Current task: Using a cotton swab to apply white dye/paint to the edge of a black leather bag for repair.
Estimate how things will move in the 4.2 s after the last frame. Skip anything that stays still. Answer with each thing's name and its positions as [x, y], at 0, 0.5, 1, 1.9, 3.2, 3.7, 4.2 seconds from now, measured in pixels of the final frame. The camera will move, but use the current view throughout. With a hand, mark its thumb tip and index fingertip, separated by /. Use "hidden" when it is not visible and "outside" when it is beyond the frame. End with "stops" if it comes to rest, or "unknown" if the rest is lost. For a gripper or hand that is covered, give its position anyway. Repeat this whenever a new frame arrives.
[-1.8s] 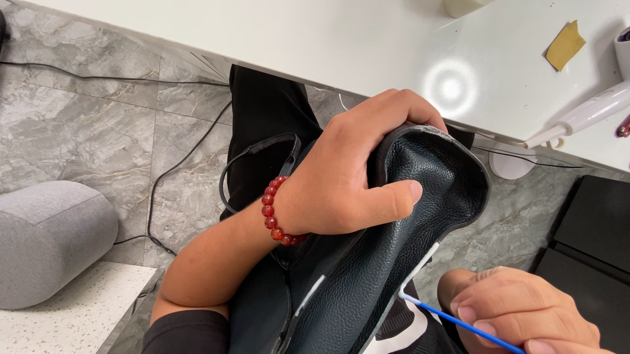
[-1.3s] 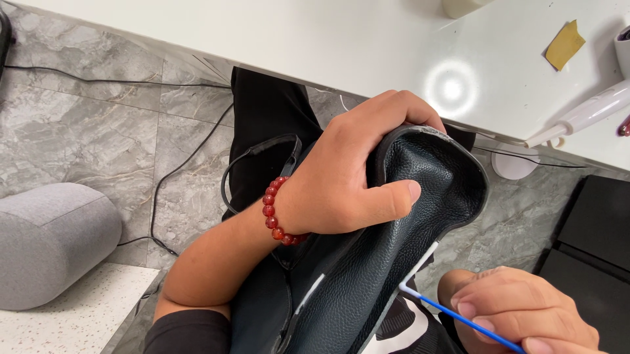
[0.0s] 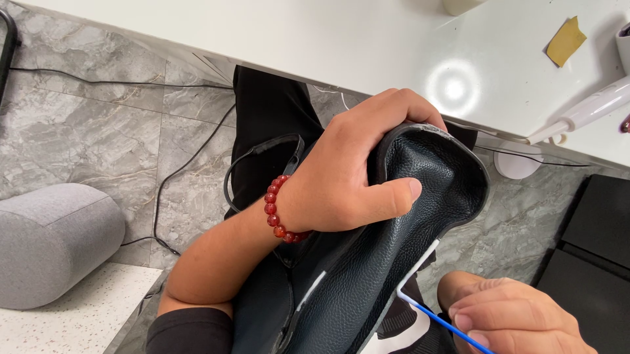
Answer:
right hand: [463, 325]/[483, 324] [455, 329]/[481, 329] [455, 332]/[479, 332] [471, 338]/[480, 329] [462, 326]/[483, 329] [461, 325]/[472, 323] [456, 324]/[475, 325]

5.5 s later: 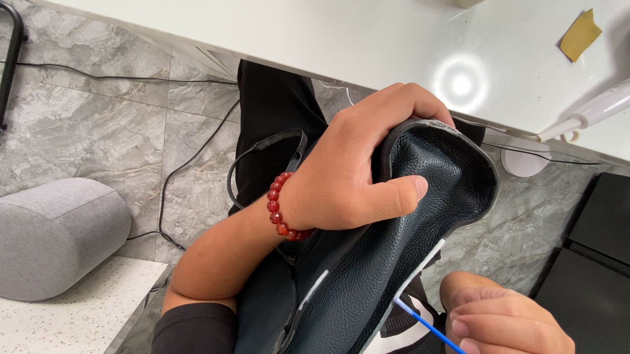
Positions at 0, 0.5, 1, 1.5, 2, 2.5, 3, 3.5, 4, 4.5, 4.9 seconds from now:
black leather bag: [368, 253] [369, 252] [369, 262] [373, 264] [375, 264] [366, 256] stops
blue cotton swab: [433, 329] [434, 329] [598, 170] outside outside [552, 299] [472, 328] [462, 331] [465, 329] [453, 333] [459, 329]
left hand: [417, 193]/[433, 138] [418, 192]/[434, 137] [423, 197]/[437, 141] [418, 200]/[435, 138] [421, 198]/[434, 139] [419, 181]/[435, 128] [425, 183]/[435, 127] stops
right hand: [455, 334]/[472, 336] [453, 326]/[473, 329] outside/[607, 200] outside outside outside/[608, 293] outside/[517, 334] [467, 336]/[510, 334] [483, 349]/[506, 335] [473, 341]/[495, 336] [477, 330]/[488, 324]

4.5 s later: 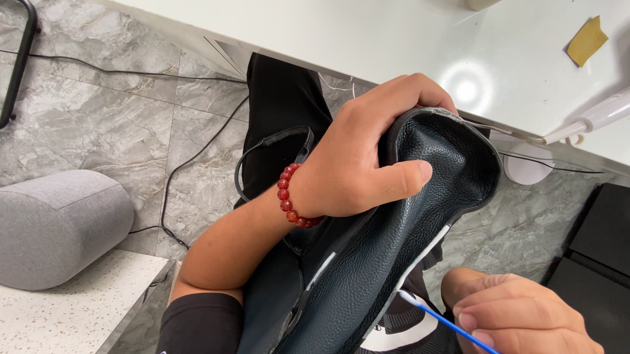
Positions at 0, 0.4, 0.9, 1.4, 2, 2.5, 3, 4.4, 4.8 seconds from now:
blue cotton swab: [452, 325] [458, 321] [440, 331] [436, 332] [436, 331] [448, 327] [429, 334] [452, 322] [451, 324]
right hand: [471, 332]/[493, 328] [475, 322]/[486, 317] [474, 314]/[484, 324] [456, 327]/[477, 335] [456, 327]/[473, 332] [477, 299]/[484, 308] [453, 327]/[475, 339] [474, 319]/[486, 323] [467, 315]/[481, 319]

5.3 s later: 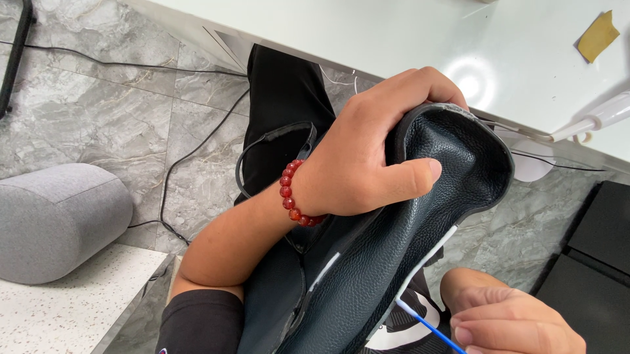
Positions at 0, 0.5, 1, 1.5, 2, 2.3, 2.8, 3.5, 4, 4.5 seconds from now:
right hand: [467, 311]/[484, 327] [467, 312]/[486, 331] [456, 311]/[480, 326] [460, 305]/[476, 317] [461, 303]/[475, 309] [465, 295]/[477, 310] [456, 301]/[467, 306] [462, 300]/[473, 309] [469, 293]/[478, 304] [469, 316]/[481, 333]

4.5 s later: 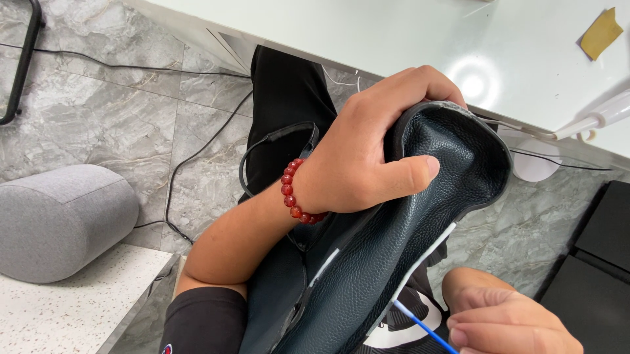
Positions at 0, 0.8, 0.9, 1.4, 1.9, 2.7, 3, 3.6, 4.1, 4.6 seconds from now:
blue cotton swab: [427, 329] [421, 329] [422, 329] [420, 330] [477, 337] outside outside outside outside hidden
left hand: [434, 171]/[444, 121] [432, 167]/[443, 118] [432, 168]/[443, 119] [436, 169]/[444, 118] [438, 173]/[451, 119] [430, 174]/[445, 123] [426, 174]/[442, 123] [426, 172]/[444, 120] [428, 171]/[446, 122] [418, 170]/[438, 118]
right hand: [472, 315]/[484, 332] [460, 294]/[471, 301] [459, 304]/[473, 322] [461, 305]/[471, 324] [485, 322]/[498, 326] outside outside unknown

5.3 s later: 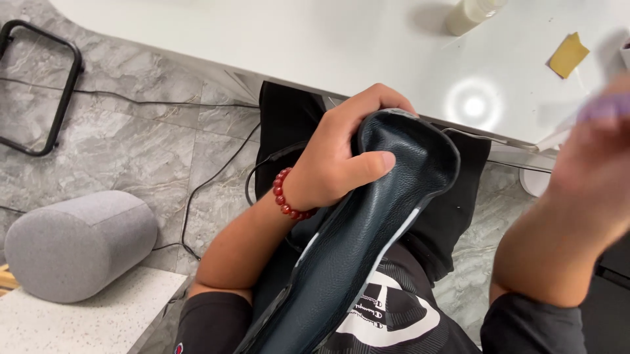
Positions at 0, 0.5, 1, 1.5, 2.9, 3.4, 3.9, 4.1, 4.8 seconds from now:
black leather bag: [348, 236] [346, 235] [342, 231] [341, 230] stops
blue cotton swab: hidden [492, 321] [466, 314] [436, 316] [425, 318] [435, 315] [409, 325] [434, 318] [447, 310]

